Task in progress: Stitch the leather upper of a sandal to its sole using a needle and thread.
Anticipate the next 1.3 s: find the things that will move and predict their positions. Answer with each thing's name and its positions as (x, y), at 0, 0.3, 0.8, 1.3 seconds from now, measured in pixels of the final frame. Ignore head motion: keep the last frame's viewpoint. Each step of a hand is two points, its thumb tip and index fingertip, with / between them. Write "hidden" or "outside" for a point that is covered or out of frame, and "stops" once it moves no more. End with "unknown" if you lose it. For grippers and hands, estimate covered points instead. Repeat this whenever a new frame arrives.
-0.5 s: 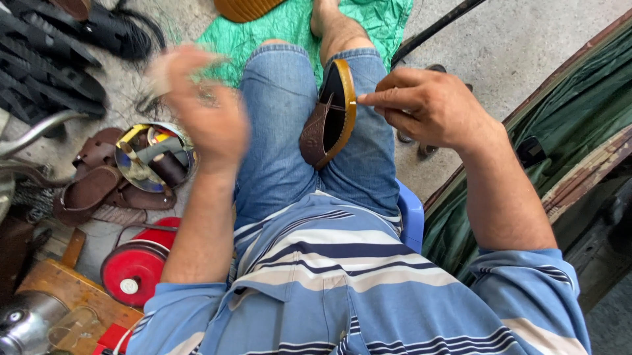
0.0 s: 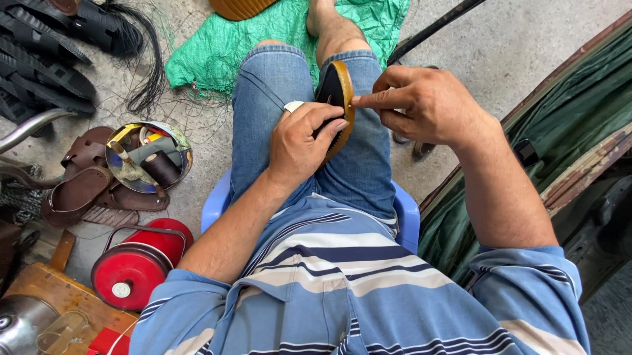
brown leather sandal with tan sole: (334, 108) (338, 101) (340, 106) (346, 115)
left hand: (344, 123)/(342, 113) (355, 118)/(358, 109) (349, 124)/(349, 114) (343, 105)/(348, 88)
right hand: (382, 109)/(354, 101) (385, 107)/(365, 98) (377, 112)/(366, 103) (377, 117)/(370, 106)

